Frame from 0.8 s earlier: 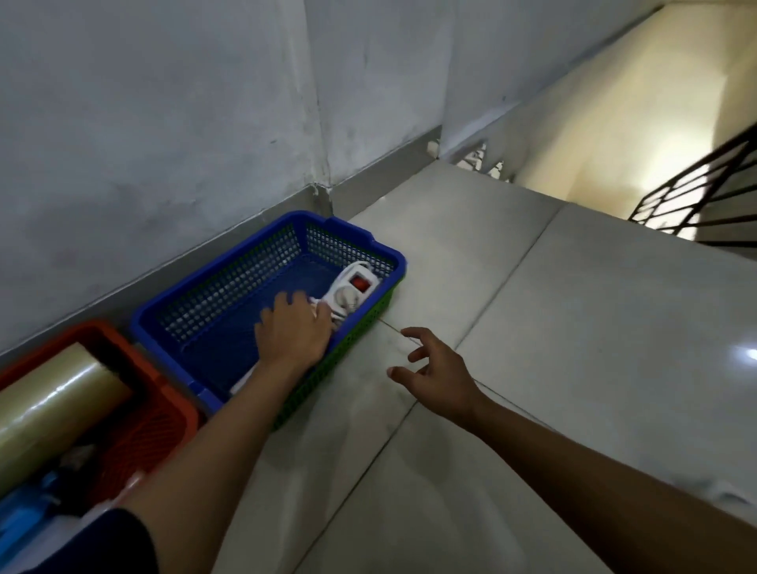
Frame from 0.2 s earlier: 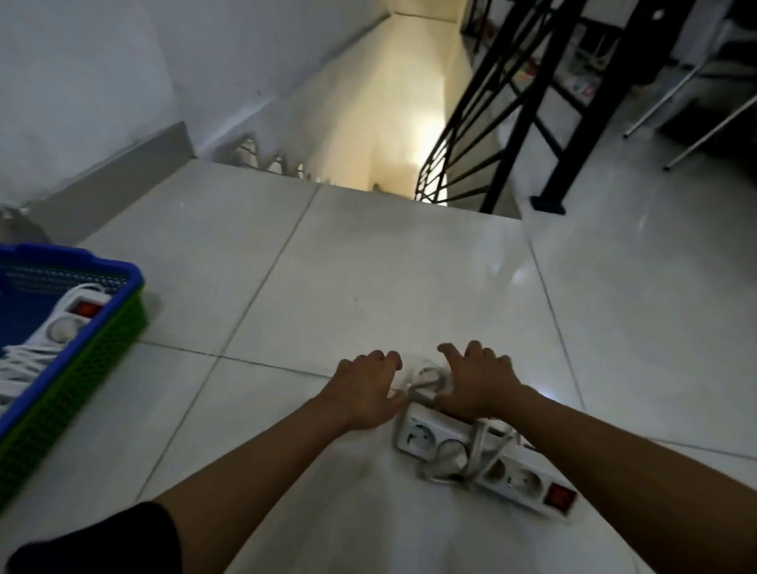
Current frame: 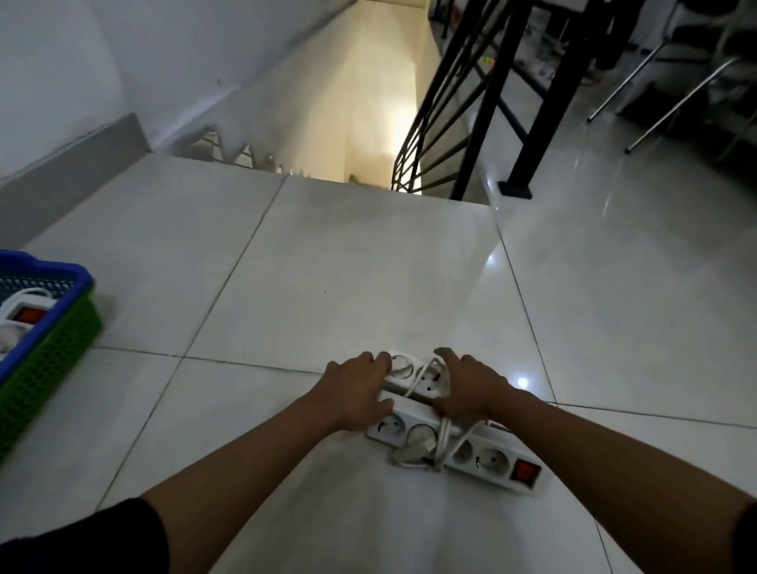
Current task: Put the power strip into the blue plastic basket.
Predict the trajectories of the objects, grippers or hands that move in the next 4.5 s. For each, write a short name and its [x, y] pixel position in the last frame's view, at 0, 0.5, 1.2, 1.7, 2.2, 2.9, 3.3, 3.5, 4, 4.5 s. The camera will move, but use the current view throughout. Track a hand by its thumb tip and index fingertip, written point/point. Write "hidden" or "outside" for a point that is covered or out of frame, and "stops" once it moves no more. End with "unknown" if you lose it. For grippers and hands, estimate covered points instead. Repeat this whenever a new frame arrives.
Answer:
white power strip with wrapped cord: [435, 381] [401, 373] outside outside outside outside stops
white power strip with wrapped cord: [454, 446] [454, 446] [454, 446] [454, 446] [454, 446] [454, 446] [441, 448] [436, 445] [274, 412] outside
left hand: [395, 398]/[387, 368] [344, 395]/[310, 348] outside outside outside [237, 404]/[218, 363] [332, 439]/[317, 403] [336, 436]/[320, 406] [186, 359]/[178, 405] outside
right hand: [430, 405]/[433, 351] [371, 394]/[369, 336] [13, 379]/outside outside outside [264, 408]/[274, 351] [396, 502]/[376, 431] [384, 473]/[370, 441] [183, 430]/[196, 384] outside

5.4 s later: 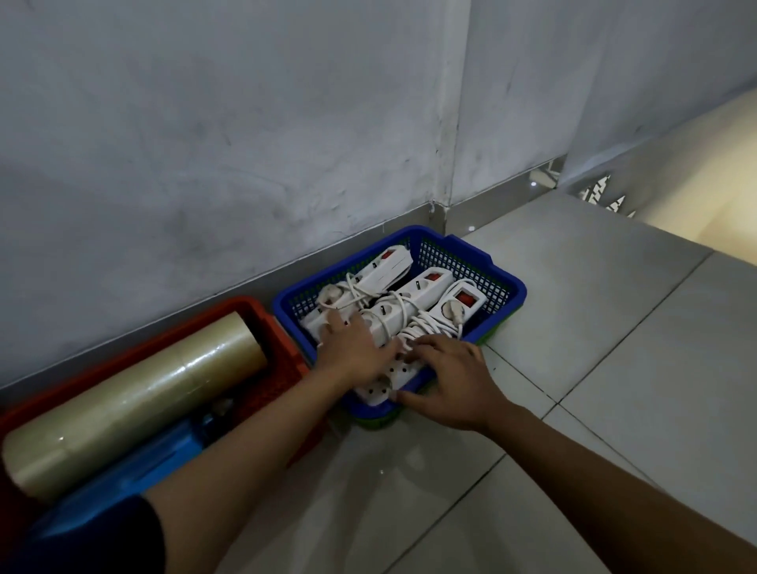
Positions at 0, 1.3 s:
left hand: [400, 336]/[352, 308] [211, 520]/[202, 482]
right hand: [392, 391]/[403, 353] [269, 471]/[267, 426]

